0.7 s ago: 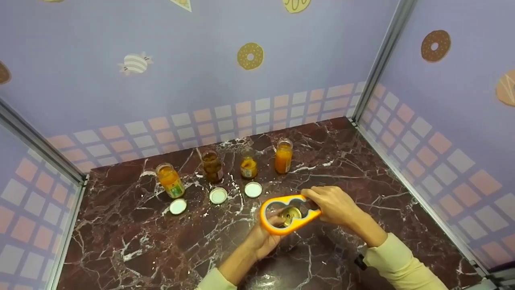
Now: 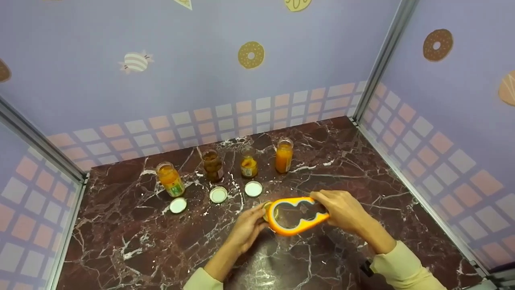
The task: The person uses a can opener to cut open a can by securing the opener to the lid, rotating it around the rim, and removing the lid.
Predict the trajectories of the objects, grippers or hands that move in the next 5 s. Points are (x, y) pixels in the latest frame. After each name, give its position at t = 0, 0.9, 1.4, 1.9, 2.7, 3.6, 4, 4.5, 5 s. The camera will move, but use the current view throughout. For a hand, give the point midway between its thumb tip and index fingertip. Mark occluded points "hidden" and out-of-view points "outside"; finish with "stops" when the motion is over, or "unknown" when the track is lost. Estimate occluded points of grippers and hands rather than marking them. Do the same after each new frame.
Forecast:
orange and grey jar opener: (298, 215) (309, 215) (313, 215) (317, 215) (318, 213) (317, 194) (326, 179) (337, 171) (338, 179)
small gold jar lid with white inside: (268, 211) (280, 182) (287, 183) stops
left hand: (265, 202) (280, 181) (286, 182) (285, 184) (285, 184) (253, 196) (202, 207) (153, 222) (151, 231)
right hand: (312, 203) (324, 203) (329, 203) (332, 205) (333, 204) (327, 194) (334, 184) (344, 179) (344, 187)

